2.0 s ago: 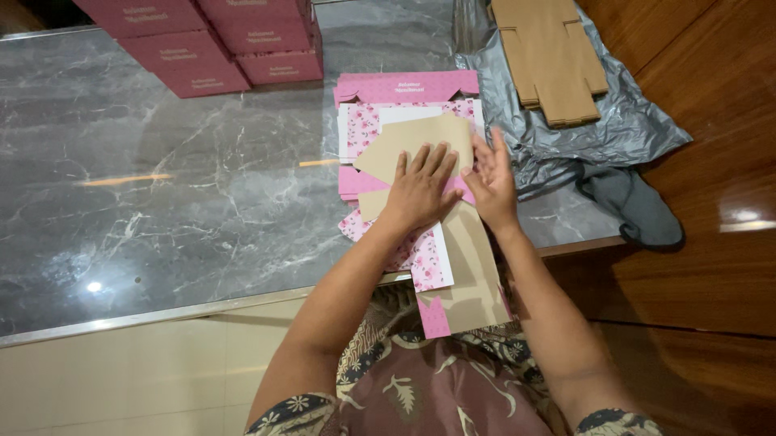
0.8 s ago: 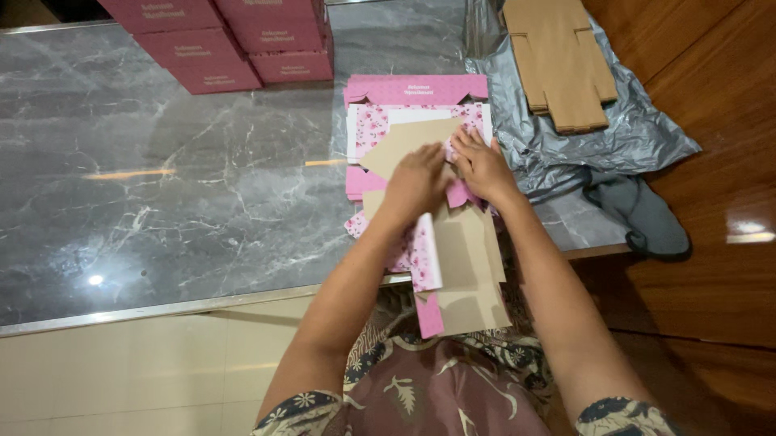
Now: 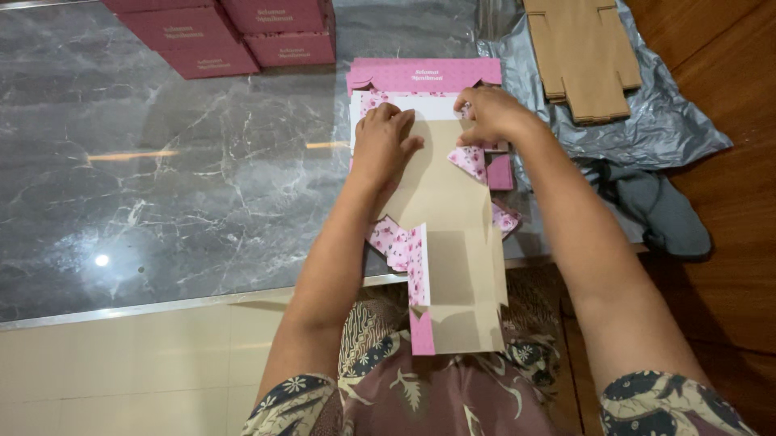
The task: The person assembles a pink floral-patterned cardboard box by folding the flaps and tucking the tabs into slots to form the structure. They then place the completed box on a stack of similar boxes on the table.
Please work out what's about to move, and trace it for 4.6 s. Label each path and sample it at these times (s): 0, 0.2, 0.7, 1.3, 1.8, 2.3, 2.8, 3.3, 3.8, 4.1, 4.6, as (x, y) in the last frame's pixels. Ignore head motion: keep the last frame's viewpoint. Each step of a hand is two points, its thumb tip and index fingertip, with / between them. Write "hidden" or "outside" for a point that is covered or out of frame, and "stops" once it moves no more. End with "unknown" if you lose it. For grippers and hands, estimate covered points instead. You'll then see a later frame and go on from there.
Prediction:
pink floral cardboard box: (446, 230) (446, 227) (442, 230) (445, 234) (437, 232) (431, 236) (429, 243) (429, 244) (435, 242) (458, 182) (469, 186)
left hand: (422, 144)/(413, 118) (420, 142)/(413, 121) (423, 143)/(413, 122) (422, 129)/(423, 126) (419, 130)/(422, 126) (424, 135)/(422, 131) (420, 152)/(425, 142) (412, 162)/(431, 136) (422, 135)/(420, 132) (357, 123)/(353, 116) (372, 219)/(380, 212)
right hand: (463, 145)/(460, 109) (465, 141)/(464, 120) (467, 144)/(465, 114) (467, 133)/(464, 125) (468, 129)/(460, 125) (471, 155)/(459, 138) (468, 174)/(459, 146) (473, 173)/(459, 148) (495, 229)/(510, 186) (538, 248)/(551, 211) (433, 269)/(424, 242)

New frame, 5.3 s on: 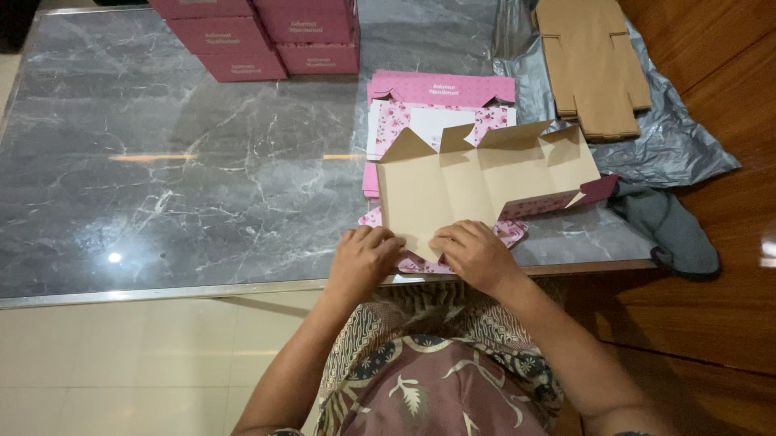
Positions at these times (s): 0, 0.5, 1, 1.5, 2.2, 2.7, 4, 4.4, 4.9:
pink floral cardboard box: (479, 188) (477, 177) (481, 179) (489, 181) (475, 210) (479, 205) (485, 197) (455, 200) (450, 198)
left hand: (404, 254)/(400, 242) (404, 228)/(396, 219) (415, 240)/(422, 225) (443, 233)/(445, 177) (432, 279)/(437, 255) (432, 254)/(438, 252) (438, 251)/(449, 247) (399, 247)/(397, 237) (462, 233)/(464, 226)
right hand: (446, 252)/(437, 243) (434, 224)/(434, 205) (467, 235)/(464, 212) (492, 266)/(482, 249) (487, 270)/(479, 255) (475, 256)/(473, 227) (555, 250)/(572, 239) (554, 249)/(567, 239) (528, 260)/(533, 253)

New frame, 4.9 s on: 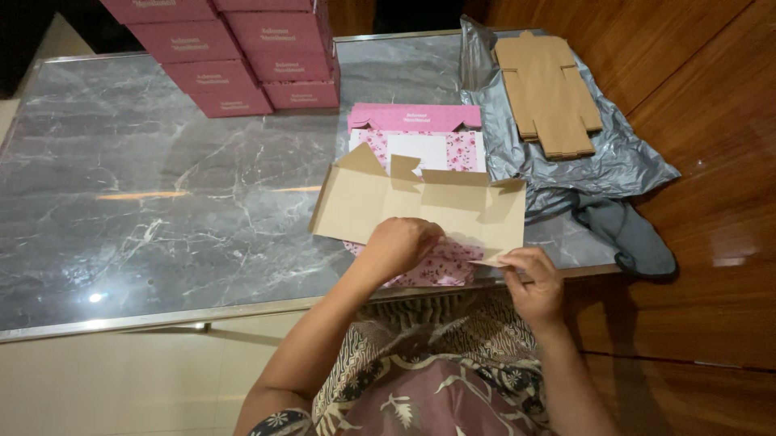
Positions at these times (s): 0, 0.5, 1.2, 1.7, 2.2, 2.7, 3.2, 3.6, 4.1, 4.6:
pink floral cardboard box: (424, 212) (417, 218) (411, 222) (401, 226) (393, 231) (388, 230) (392, 223) (389, 225) (388, 226) (402, 221)
left hand: (437, 243)/(439, 237) (444, 244)/(449, 239) (441, 254)/(448, 249) (447, 263)/(464, 239) (445, 273)/(468, 212) (430, 259)/(455, 218) (428, 253)/(459, 218) (431, 254)/(462, 219) (437, 273)/(454, 244) (436, 274)/(447, 252)
right hand: (500, 265)/(504, 258) (488, 259)/(494, 250) (488, 253)/(494, 253) (481, 253)/(488, 251) (470, 265)/(480, 264) (475, 257)/(478, 250) (470, 254)/(474, 249) (465, 255)/(467, 248) (482, 232)/(484, 229) (486, 203)/(483, 193)

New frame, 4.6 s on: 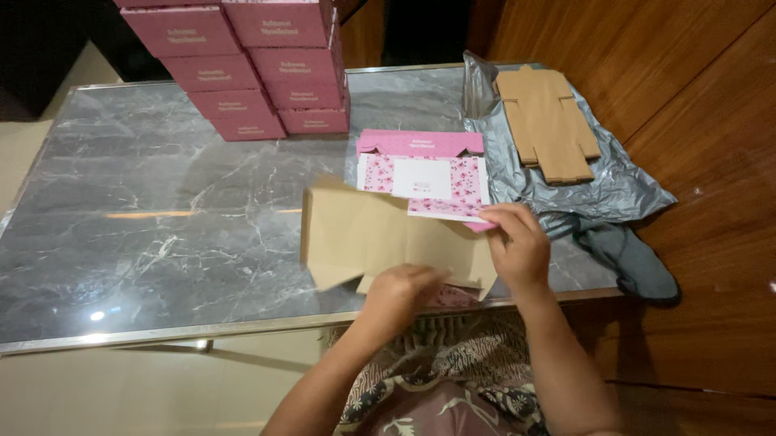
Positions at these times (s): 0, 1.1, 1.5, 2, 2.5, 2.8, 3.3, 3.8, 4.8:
pink floral cardboard box: (406, 240) (403, 235) (412, 240) (414, 235) (422, 168) (459, 206) (455, 215) (461, 208) (456, 206)
left hand: (439, 291)/(450, 270) (426, 242)/(435, 251) (433, 252)/(452, 260) (445, 254)/(462, 267) (446, 253)/(450, 229) (416, 270)/(431, 251) (414, 266)/(416, 256) (418, 260)/(416, 251) (418, 264)/(421, 255)
right hand: (487, 223)/(484, 213) (468, 267)/(468, 262) (469, 273)/(469, 267) (462, 282)/(466, 260) (456, 285)/(461, 259) (477, 262)/(505, 225) (493, 252)/(496, 242) (461, 260)/(464, 257) (448, 257)/(451, 252)

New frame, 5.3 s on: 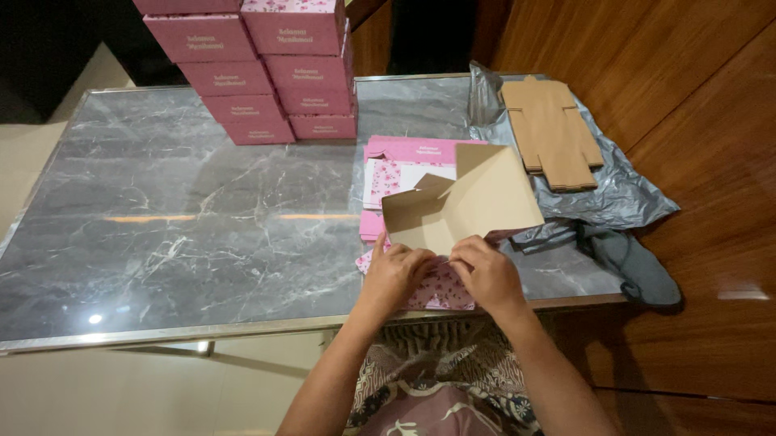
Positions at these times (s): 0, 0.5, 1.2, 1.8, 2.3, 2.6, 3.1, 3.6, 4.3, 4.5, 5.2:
pink floral cardboard box: (461, 206) (462, 209) (457, 208) (476, 225) (445, 238) (440, 243) (440, 240) (439, 235) (452, 234) (435, 252) (435, 241)
left hand: (429, 267)/(430, 257) (433, 265)/(431, 260) (434, 268)/(436, 258) (401, 227)/(426, 210) (400, 239)/(421, 240) (424, 251)/(431, 248) (435, 258)/(445, 251) (431, 256)/(443, 240) (396, 261)/(390, 241) (410, 285)/(390, 207) (415, 254)/(382, 208)
right hand: (453, 261)/(456, 257) (457, 264)/(457, 262) (449, 259)/(452, 256) (446, 262)/(445, 258) (460, 278)/(468, 255) (476, 258)/(466, 242) (469, 254)/(462, 237) (460, 256)/(458, 234) (476, 280)/(477, 246) (476, 294)/(469, 282) (484, 261)/(496, 213)

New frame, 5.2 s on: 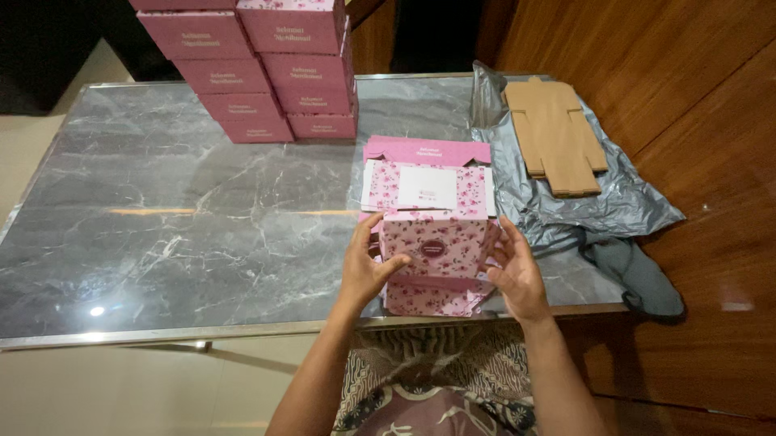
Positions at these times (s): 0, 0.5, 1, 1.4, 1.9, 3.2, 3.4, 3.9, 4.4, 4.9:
left hand: (415, 261)/(383, 213) (392, 237)/(392, 224) (389, 237)/(391, 226) (394, 236)/(395, 237) (393, 239)/(398, 235) (399, 269)/(388, 214) (394, 253)/(387, 214) (399, 257)/(385, 209) (410, 264)/(391, 217) (389, 253)/(385, 215)
right hand: (486, 271)/(500, 220) (466, 255)/(486, 220) (465, 255)/(484, 220) (466, 255)/(483, 219) (466, 258)/(483, 221) (471, 277)/(472, 252) (468, 280)/(468, 257) (469, 270)/(468, 253) (482, 262)/(476, 238) (457, 273)/(465, 237)

